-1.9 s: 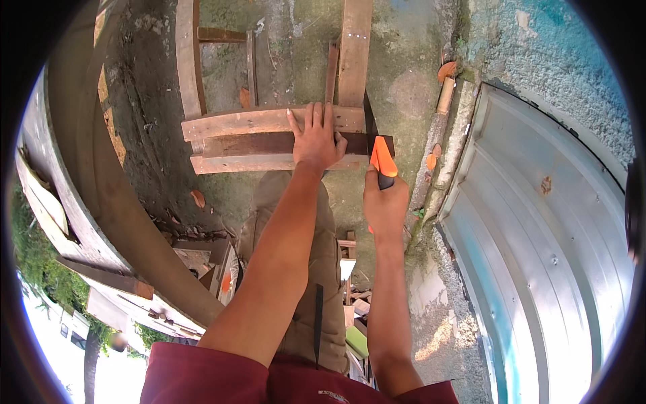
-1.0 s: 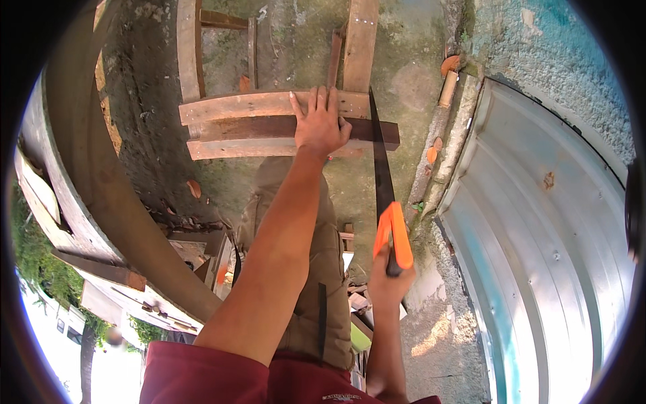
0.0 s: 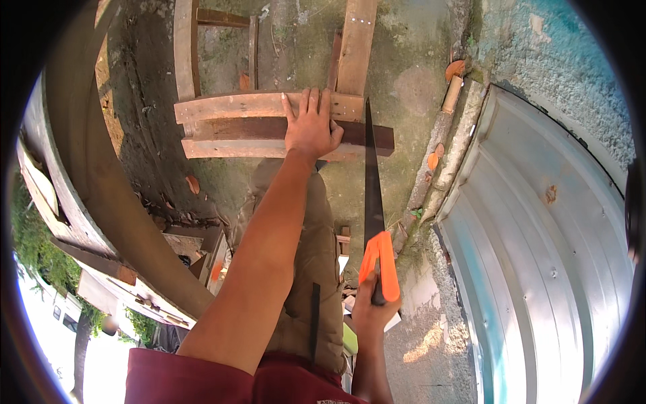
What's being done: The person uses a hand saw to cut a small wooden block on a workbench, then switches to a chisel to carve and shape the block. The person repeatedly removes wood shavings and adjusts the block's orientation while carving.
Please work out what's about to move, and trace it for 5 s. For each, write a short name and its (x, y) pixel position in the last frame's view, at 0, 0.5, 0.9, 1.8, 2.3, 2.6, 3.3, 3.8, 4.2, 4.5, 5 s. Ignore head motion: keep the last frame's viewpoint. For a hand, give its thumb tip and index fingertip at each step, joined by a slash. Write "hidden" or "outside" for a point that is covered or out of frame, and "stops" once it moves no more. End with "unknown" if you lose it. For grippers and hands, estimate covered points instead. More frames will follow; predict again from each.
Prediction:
hand saw with orange handle: (374, 207) (375, 153) (376, 159) (378, 139) (369, 160) (374, 151) (374, 225) (376, 190) (383, 204) (379, 230) (372, 185)
right hand: (368, 266)/(367, 276) (369, 197)/(366, 213) (369, 214)/(369, 216) (369, 181)/(367, 197) (356, 209)/(359, 211) (366, 196)/(364, 209) (367, 292)/(368, 284) (370, 247)/(369, 252) (381, 269)/(376, 276) (371, 291)/(368, 289) (364, 238)/(362, 253)

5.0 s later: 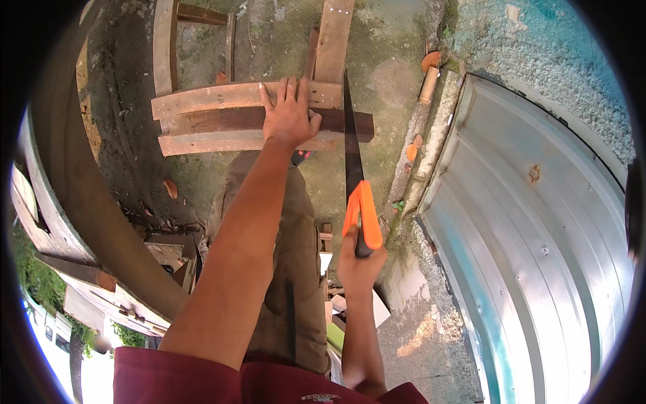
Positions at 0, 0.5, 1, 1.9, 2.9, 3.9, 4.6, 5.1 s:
hand saw with orange handle: (355, 172) (362, 203) (363, 226) (359, 228) (357, 221) (362, 171) (351, 166) (363, 179)
left hand: (313, 112)/(302, 78) (309, 110)/(300, 77) (312, 119)/(300, 83) (315, 119)/(303, 83) (313, 99)/(298, 83) (319, 100)/(304, 82) (318, 93)/(301, 75) (318, 91)/(301, 73)
right hand: (350, 228)/(349, 243) (361, 272)/(361, 272) (362, 298)/(363, 288) (355, 289)/(355, 285) (348, 272)/(342, 276) (356, 238)/(355, 240) (335, 220)/(332, 227) (352, 238)/(349, 255)

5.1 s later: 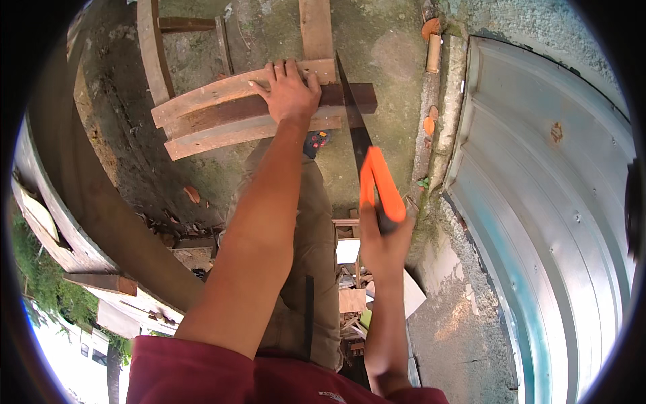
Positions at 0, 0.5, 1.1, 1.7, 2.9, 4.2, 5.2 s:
hand saw with orange handle: (363, 146) (354, 108) (350, 107) (360, 197) (351, 100) (357, 120) (349, 111)
left hand: (308, 72)/(288, 58) (310, 84)/(290, 67) (309, 85)/(291, 67) (305, 86)/(288, 69) (307, 86)/(290, 69) (305, 88)/(290, 70) (303, 92)/(287, 72)
right hand: (362, 212)/(362, 231) (357, 173)/(355, 183) (352, 166)/(354, 183) (360, 260)/(359, 267) (351, 162)/(354, 181) (359, 188)/(360, 200) (343, 178)/(344, 194)

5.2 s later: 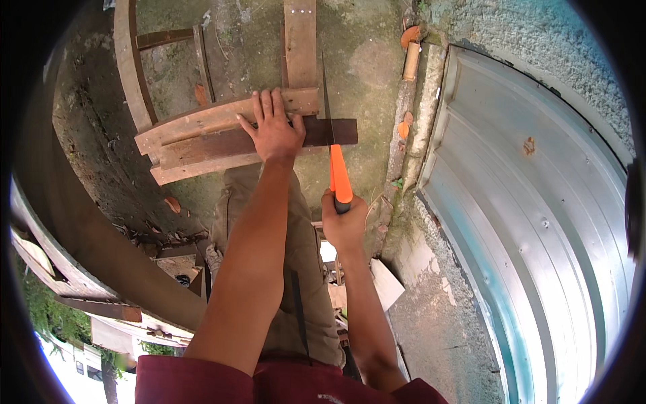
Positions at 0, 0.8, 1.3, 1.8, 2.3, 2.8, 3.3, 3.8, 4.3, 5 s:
hand saw with orange handle: (334, 141) (339, 142) (407, 238) (412, 299) outside outside (138, 373) (134, 330) (116, 320) (116, 320)
short dark wooden block: (254, 139) (255, 146) (254, 136) (267, 151) outside outside (171, 391) (214, 386) stops
claw hammer: hidden hidden hidden hidden (163, 342) (163, 342) (163, 342) (163, 342) (161, 334) (179, 355)
left hand: (287, 115)/(271, 94) (293, 119)/(279, 93) (313, 144)/(300, 110) (264, 178)/(248, 135) unknown
right hand: (328, 206)/(330, 220) (328, 176)/(330, 189) (377, 264)/(374, 270) (381, 290)/(380, 294) (375, 335)/(373, 332) (237, 366)/(243, 361) (165, 363)/(153, 352) (160, 319)/(146, 311) (163, 309)/(153, 304) (177, 337)/(173, 332)

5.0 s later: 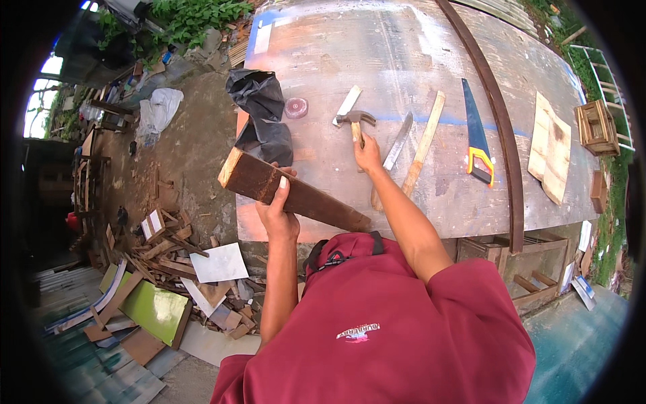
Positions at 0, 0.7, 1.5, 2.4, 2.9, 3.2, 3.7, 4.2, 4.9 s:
short dark wooden block: (298, 195) (304, 178) (318, 194) (394, 181) (438, 206) (473, 187) (481, 187) stops
pale wooden strip: (425, 144) (406, 131) (388, 130) (403, 152) stops
long knife with wooden handle: (391, 162) (391, 162) (391, 162) (410, 202) (460, 235) (520, 220) (557, 193) (519, 187) (513, 194)
left hand: (285, 181)/(275, 166) (270, 169)/(287, 155) (280, 187)/(287, 158) (385, 142)/(387, 118) (438, 194)/(435, 155) (483, 186)/(469, 143) (490, 186)/(485, 149) (490, 194)/(488, 157) (487, 197)/(488, 160)
right hand: (356, 141)/(359, 137) (395, 151)/(407, 152) (391, 184)/(414, 178) (415, 223)/(420, 194) (459, 268)/(465, 257) (488, 254)/(496, 245) (515, 251)/(534, 239) (493, 236)/(498, 224) (482, 240)/(484, 228)

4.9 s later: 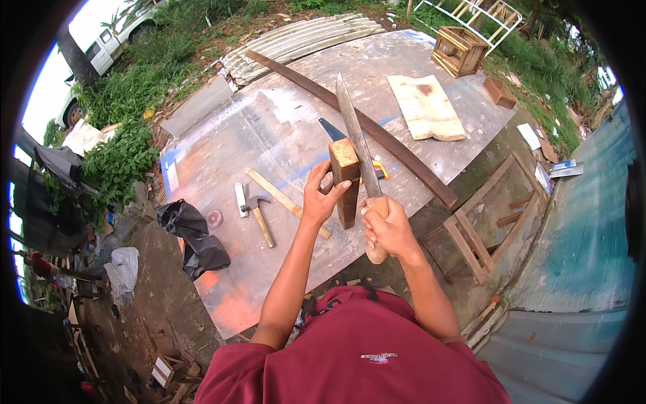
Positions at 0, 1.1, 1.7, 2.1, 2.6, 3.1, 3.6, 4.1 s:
short dark wooden block: (346, 182) (348, 185) (349, 185) (356, 187) (358, 191) (357, 192) (361, 184) (355, 179)
long knife with wooden handle: (364, 164) (356, 163) (372, 141) (380, 147) (368, 172) (368, 155) (380, 164) (375, 157)
left hand: (349, 183)/(335, 160) (351, 191)/(336, 162) (352, 194)/(336, 166) (357, 197)/(342, 167) (359, 210)/(345, 176) (363, 197)/(350, 166) (363, 198)/(353, 165) (356, 185)/(344, 155)
right hand: (363, 213)/(363, 205) (363, 218)/(372, 202) (368, 217)/(377, 200) (376, 222)/(383, 207) (367, 241)/(373, 231) (365, 216)/(368, 210) (357, 214)/(364, 214) (366, 214)/(369, 213)

